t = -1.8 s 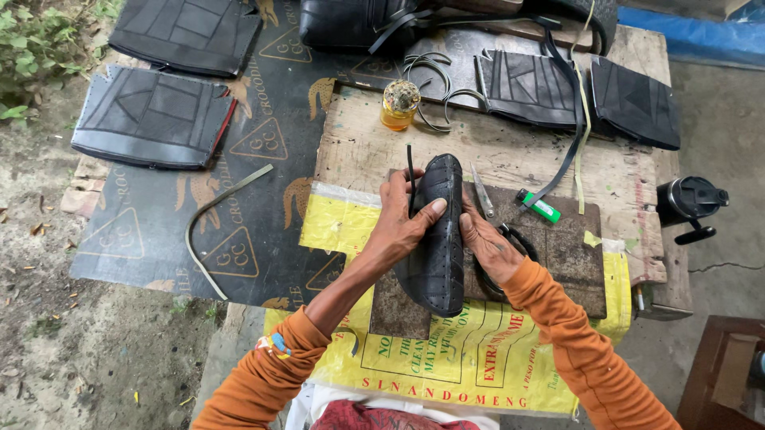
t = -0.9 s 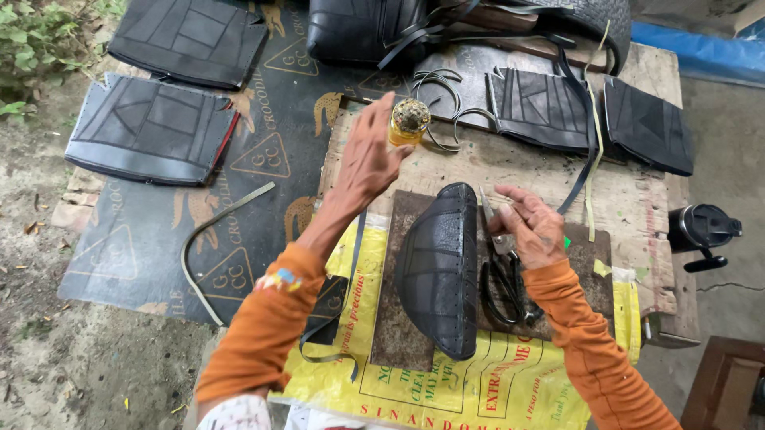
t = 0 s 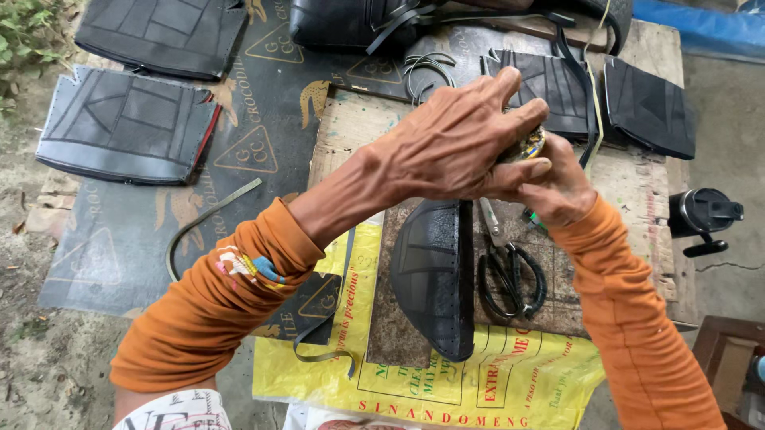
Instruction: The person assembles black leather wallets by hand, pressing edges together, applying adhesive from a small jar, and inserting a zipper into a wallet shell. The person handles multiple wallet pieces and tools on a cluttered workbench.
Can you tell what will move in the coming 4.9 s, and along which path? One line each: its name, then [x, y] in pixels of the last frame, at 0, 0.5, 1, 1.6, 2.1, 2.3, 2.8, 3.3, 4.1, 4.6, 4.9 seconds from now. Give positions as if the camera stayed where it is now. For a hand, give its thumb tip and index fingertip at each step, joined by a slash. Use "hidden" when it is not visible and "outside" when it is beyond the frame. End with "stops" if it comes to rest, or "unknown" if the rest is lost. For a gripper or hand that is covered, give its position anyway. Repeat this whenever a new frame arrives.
black stitched leather pouch: [435, 275] [435, 275] [437, 270] [449, 272] [450, 275] [452, 276] [456, 274] [449, 283] stops
small jar of yellow adhesive: [526, 153] [539, 142] [475, 157] [466, 160] stops
glue-crusted jar lid: [527, 141] [404, 91] [406, 137] stops
left hand: [542, 168]/[520, 116] [427, 93]/[407, 63] [450, 227]/[453, 147] [450, 241]/[468, 179] [452, 247]/[476, 202] [458, 244]/[474, 209] [458, 242]/[471, 208] [442, 254]/[456, 220] [447, 251]/[459, 218] [449, 248]/[463, 216] [452, 246]/[467, 214]
right hand: [519, 134]/[492, 127] [499, 148]/[537, 119] [446, 161]/[475, 127] [499, 242]/[492, 227] [465, 262]/[483, 241] [467, 259]/[484, 240] [511, 221]/[514, 198] [504, 185]/[467, 166] [516, 189]/[484, 171] [515, 200]/[486, 194] [494, 241]/[475, 229]

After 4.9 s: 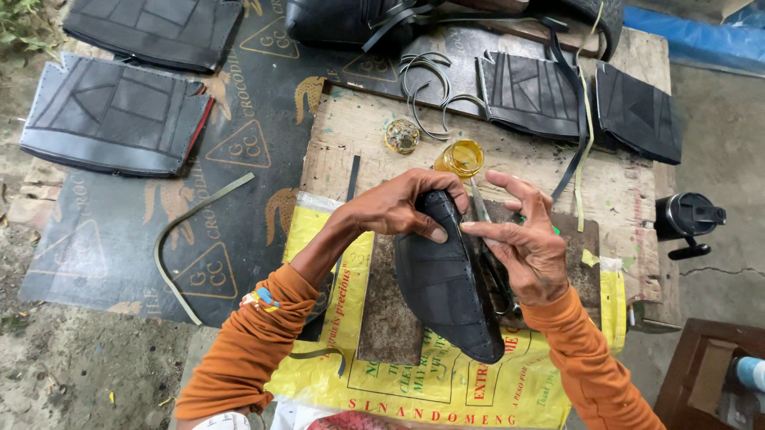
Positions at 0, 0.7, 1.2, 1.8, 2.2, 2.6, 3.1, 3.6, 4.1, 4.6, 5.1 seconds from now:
left hand: [444, 245]/[460, 213] [445, 245]/[461, 211] [443, 245]/[461, 212] [443, 244]/[459, 212] [442, 245]/[459, 212] [441, 244]/[458, 212] [441, 246]/[460, 211] [442, 245]/[461, 210] [443, 246]/[459, 212] [439, 248]/[466, 205] [416, 239]/[443, 175]
right hand: [486, 240]/[468, 228] [490, 246]/[469, 249] [483, 224]/[459, 224] [502, 264]/[475, 267] [508, 268]/[476, 270] [494, 262]/[474, 261] [503, 250]/[475, 228] [491, 255]/[458, 229] [518, 289]/[478, 282] [556, 308]/[533, 313] [469, 342]/[519, 255]

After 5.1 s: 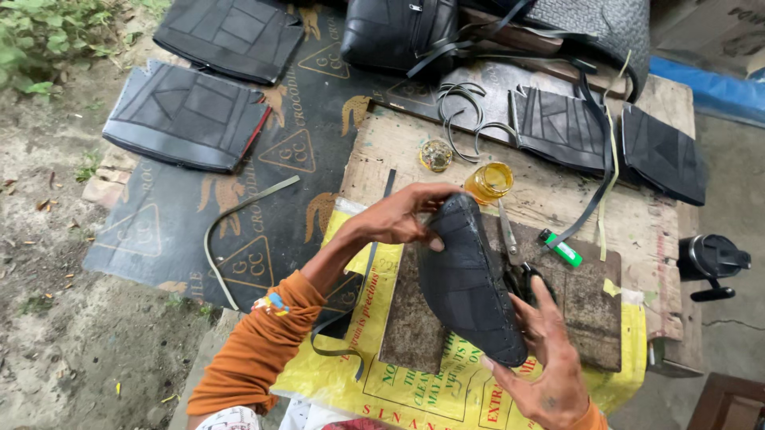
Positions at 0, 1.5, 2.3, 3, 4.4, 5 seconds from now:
black stitched leather pouch: [467, 281] [324, 106] stops
small jar of yellow adhesive: [489, 183] [489, 183] [481, 186] [492, 249] [468, 258] [467, 303]
glue-crusted jar lid: [435, 154] [424, 173] [496, 180] [513, 216] [485, 241] [483, 287]
left hand: [441, 252]/[471, 194] [254, 73]/[240, 31] [477, 208]/[471, 152] [489, 239]/[495, 236] [485, 294]/[459, 237] [470, 333]/[462, 270]
right hand: [487, 356]/[541, 275] [430, 194]/[433, 157] [502, 195]/[511, 172] [533, 228]/[528, 203] [505, 266]/[514, 240] [506, 316]/[508, 290]

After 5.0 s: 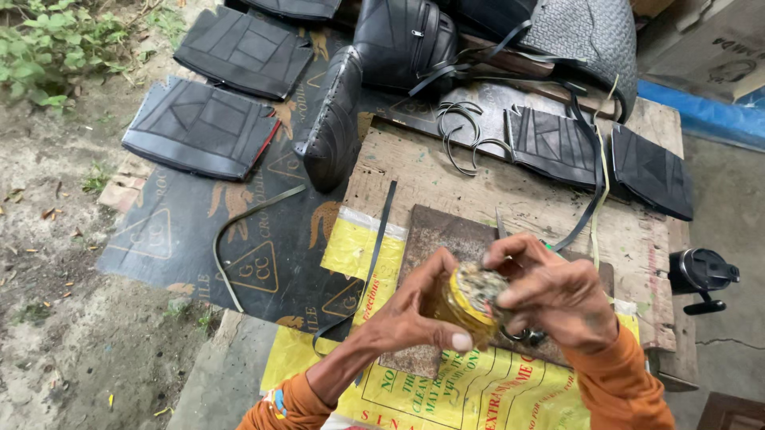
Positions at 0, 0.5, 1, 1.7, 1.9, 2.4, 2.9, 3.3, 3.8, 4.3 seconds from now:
small jar of yellow adhesive: [464, 306] [445, 278] [443, 322] [452, 322] [451, 296] [446, 186] [485, 189] stops
glue-crusted jar lid: [479, 290] [465, 267] [467, 319] [468, 312] [472, 282] [451, 175] [493, 182] [500, 179] stops
left hand: [467, 335]/[459, 276] [469, 314]/[442, 258] [455, 366]/[446, 299] [450, 353]/[452, 289] [462, 327]/[444, 274] [460, 201]/[440, 165] [487, 202]/[480, 151] [319, 208]/[312, 196] [188, 123]/[116, 117] [176, 113]/[106, 96]
right hand: [501, 318]/[503, 292] [491, 287]/[494, 264] [486, 356]/[489, 317] [489, 333]/[495, 314] [507, 294]/[503, 294] [517, 285]/[517, 286] [527, 269]/[531, 278] [499, 271]/[501, 268] [400, 269]/[408, 251] [339, 279]/[346, 263]

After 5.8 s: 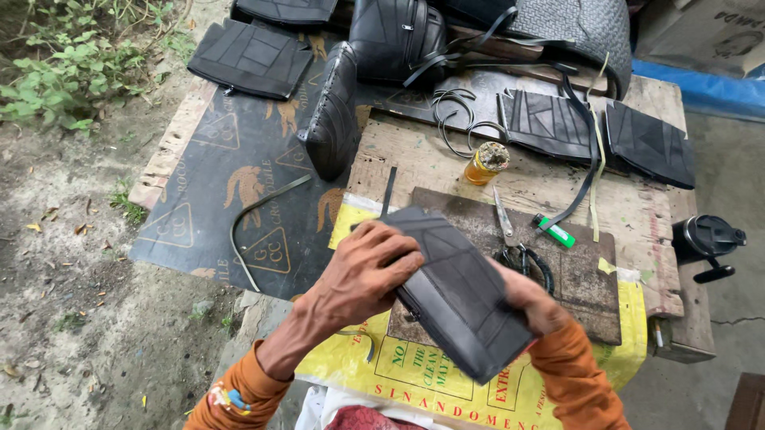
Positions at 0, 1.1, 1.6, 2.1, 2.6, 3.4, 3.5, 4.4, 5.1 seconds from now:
black zippered wallet shell with red lining: [457, 290] [429, 293] [435, 295] [449, 331] [438, 293] [508, 269] [515, 272] [433, 260] [451, 222]
left hand: [395, 280]/[425, 246] [404, 291]/[408, 263] [412, 293]/[416, 264] [419, 317]/[423, 282] [415, 300]/[419, 274] [450, 281]/[431, 239] [447, 277]/[437, 246] [418, 232]/[436, 234] [435, 193]/[456, 202]
right hand: [510, 291]/[469, 259] [485, 285]/[494, 254] [511, 280]/[512, 268] [519, 260]/[526, 255] [532, 243]/[544, 214] [524, 279]/[535, 251] [533, 281]/[542, 254] [517, 249]/[492, 230] [495, 273]/[481, 235]

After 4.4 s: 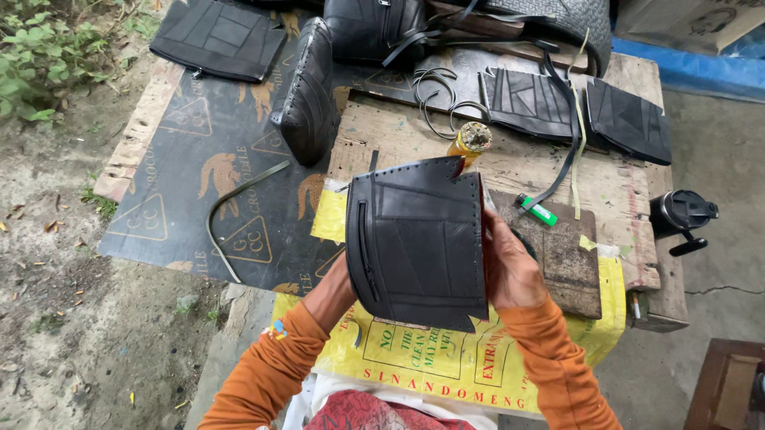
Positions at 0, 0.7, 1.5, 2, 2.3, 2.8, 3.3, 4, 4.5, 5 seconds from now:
black zippered wallet shell with red lining: [418, 244] [435, 205] [439, 246] [404, 284] [423, 274] [426, 274] [413, 291] [418, 274] [419, 265] [421, 261]
left hand: [403, 216]/[421, 218] [418, 176]/[439, 184] [426, 180]/[419, 198] [452, 225]/[450, 207] [459, 229]/[459, 205] [458, 225]/[460, 212] [456, 252]/[466, 244] [454, 230]/[466, 218] [453, 218]/[465, 206] [455, 209]/[463, 200]
right hand: [501, 230]/[476, 211] [480, 254]/[466, 217] [491, 235]/[495, 213] [486, 223]/[460, 198] [488, 224]/[470, 216] [477, 217]/[474, 195] [478, 246]/[465, 212] [483, 240]/[485, 224] [480, 234]/[482, 212] [483, 223]/[484, 199]

